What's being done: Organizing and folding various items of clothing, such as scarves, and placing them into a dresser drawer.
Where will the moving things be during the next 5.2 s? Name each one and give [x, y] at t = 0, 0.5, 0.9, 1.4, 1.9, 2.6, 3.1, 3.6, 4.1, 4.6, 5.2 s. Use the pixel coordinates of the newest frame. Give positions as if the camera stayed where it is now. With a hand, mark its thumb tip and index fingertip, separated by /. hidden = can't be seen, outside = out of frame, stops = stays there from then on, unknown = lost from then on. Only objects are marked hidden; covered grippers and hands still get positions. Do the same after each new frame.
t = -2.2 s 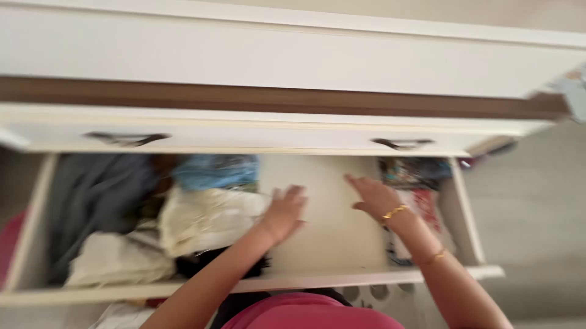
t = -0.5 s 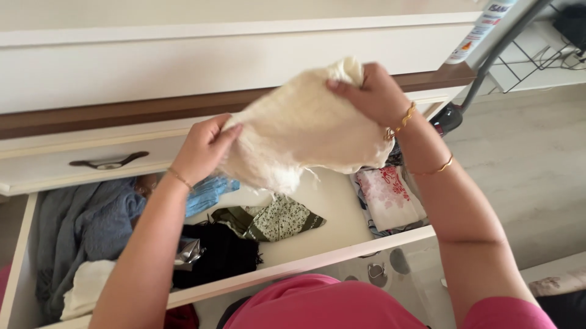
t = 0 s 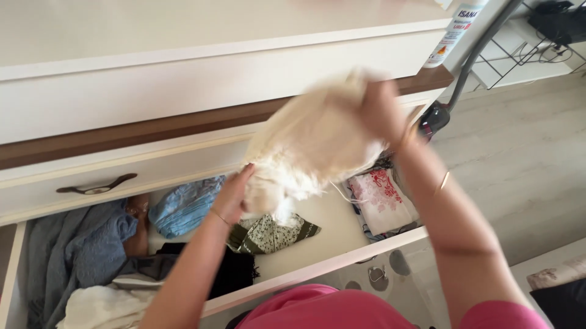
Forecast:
cream satin scarf: [307, 146] [282, 208] [291, 173] [277, 215] [270, 219] [276, 198] [278, 191] [294, 190] [397, 194] [394, 190] [397, 194]
left hand: [258, 169]/[263, 177] [297, 193]/[297, 189] [270, 173]/[280, 172] [271, 244]/[274, 244] [279, 247]/[283, 241] [258, 184]/[253, 186] [251, 190]/[246, 195] [279, 183]/[269, 178] [392, 173]/[388, 161] [409, 219]/[386, 180] [404, 226]/[393, 176]
right hand: [330, 99]/[338, 97] [303, 207]/[294, 157] [310, 171]/[304, 165] [309, 236]/[295, 209] [275, 202]/[271, 195] [298, 189]/[304, 189] [306, 176]/[310, 176] [307, 199]/[311, 203] [403, 219]/[422, 211] [396, 186]/[405, 181] [383, 205]/[380, 176]

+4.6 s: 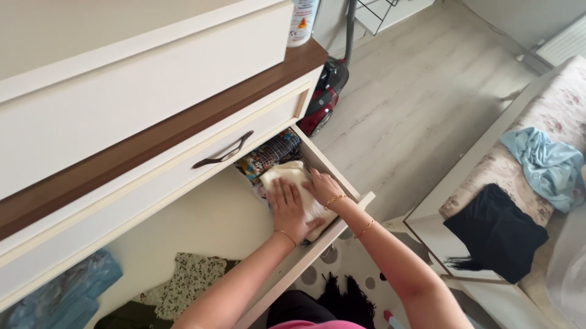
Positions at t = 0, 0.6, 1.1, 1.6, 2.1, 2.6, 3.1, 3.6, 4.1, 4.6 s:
green patterned scarf: [188, 288] [188, 288] [188, 288] [188, 288] [166, 268] [116, 305] [115, 288] [130, 259] [116, 277] [56, 308]
left hand: [322, 219]/[289, 183] [318, 229]/[294, 177] [265, 255]/[242, 214] outside outside [100, 286]/[103, 278] [74, 310]/[71, 296] outside outside outside
right hand: [303, 182]/[311, 172] [295, 210]/[281, 180] [295, 218]/[262, 177] [141, 320]/[101, 304] [149, 254]/[141, 254] [125, 297]/[107, 275] [155, 240]/[129, 239] [158, 235]/[123, 242] [136, 244]/[102, 254] [94, 252]/[64, 259]

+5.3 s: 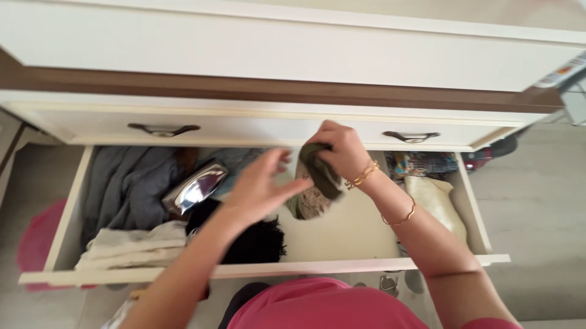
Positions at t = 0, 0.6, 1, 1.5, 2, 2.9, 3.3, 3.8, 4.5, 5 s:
green patterned scarf: [314, 183] [367, 171] [353, 145] [353, 153] [284, 186] [300, 180] [313, 162] [313, 162] [323, 200] [350, 152]
left hand: [310, 184]/[290, 154] [303, 124]/[300, 130] [293, 90]/[300, 84] [207, 88]/[211, 88] [166, 102]/[179, 131] [126, 144]/[135, 116] [108, 105]/[126, 97] [148, 109]/[156, 107] [345, 161]/[339, 154] [272, 118]/[277, 110]
right hand: [320, 153]/[308, 143] [387, 116]/[411, 114] [411, 127]/[428, 108] [525, 107]/[518, 109] [447, 183]/[408, 168] [455, 139]/[442, 129] [511, 127]/[505, 107] [495, 142]/[489, 145] [350, 179]/[349, 121] [422, 143]/[418, 132]

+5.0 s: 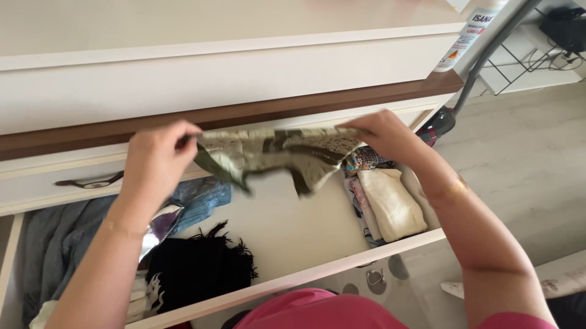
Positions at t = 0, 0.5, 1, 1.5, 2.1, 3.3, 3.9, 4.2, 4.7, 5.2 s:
green patterned scarf: [279, 157] [281, 211] [288, 209] [296, 191] [299, 193] [308, 196] [409, 190] [405, 186] [390, 185] [381, 212]
left hand: [196, 141]/[200, 132] [238, 258]/[242, 252] [242, 202]/[241, 194] [300, 187]/[310, 157] [275, 237]/[300, 231] [282, 192]/[266, 181] [386, 183]/[389, 168] [396, 208]/[399, 171] [378, 212]/[383, 185] [217, 250]/[212, 255]
right hand: [347, 136]/[342, 127] [349, 235]/[339, 230] [322, 213]/[340, 204] [315, 183]/[311, 170] [344, 237]/[338, 231] [307, 198]/[309, 186] [411, 215]/[424, 210] [381, 213]/[408, 171] [380, 231]/[398, 183] [254, 207]/[247, 194]

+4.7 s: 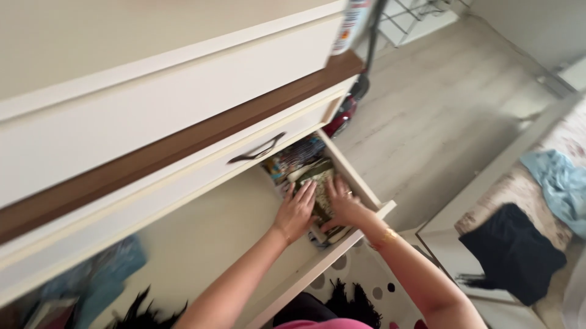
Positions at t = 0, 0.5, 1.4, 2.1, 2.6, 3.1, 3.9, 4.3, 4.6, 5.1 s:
green patterned scarf: [319, 194] [323, 239] stops
light blue floral scarf: [99, 274] [99, 274] [188, 263] [145, 273] [176, 274] [185, 261] [97, 257] [58, 237] [48, 214] [61, 193]
left hand: [316, 219]/[313, 189] outside [120, 271]/[146, 256] outside outside outside outside outside outside unknown
right hand: [323, 237]/[328, 180] [177, 262]/[164, 248] [164, 250]/[170, 245] [227, 238]/[228, 231] [294, 169]/[279, 171] [320, 177]/[289, 183] [343, 206]/[274, 206] [306, 133]/[289, 139] [311, 127]/[291, 125] [347, 62]/[333, 57]

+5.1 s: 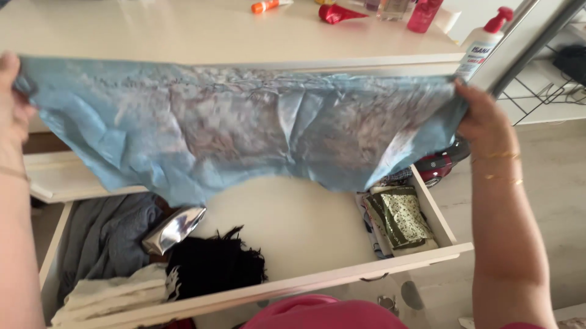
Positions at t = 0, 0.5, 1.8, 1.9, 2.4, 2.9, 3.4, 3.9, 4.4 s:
light blue floral scarf: [252, 128] [248, 146] [288, 215] [292, 203] [295, 199] [288, 200] [280, 186] [287, 182] [319, 182]
left hand: [12, 58]/[21, 56] [37, 49]/[45, 47] [215, 141]/[205, 146] [265, 147]/[254, 153] [300, 170]/[302, 163] [216, 155]/[221, 161] [197, 144]/[201, 156] [204, 137]/[202, 146] [316, 165]/[311, 161]
right hand: [460, 77]/[450, 74] [432, 97]/[425, 94] [387, 159]/[381, 151] [341, 164]/[335, 156] [305, 183]/[294, 143] [373, 170]/[369, 168] [386, 184]/[368, 171] [379, 153]/[385, 163] [317, 146]/[326, 138]

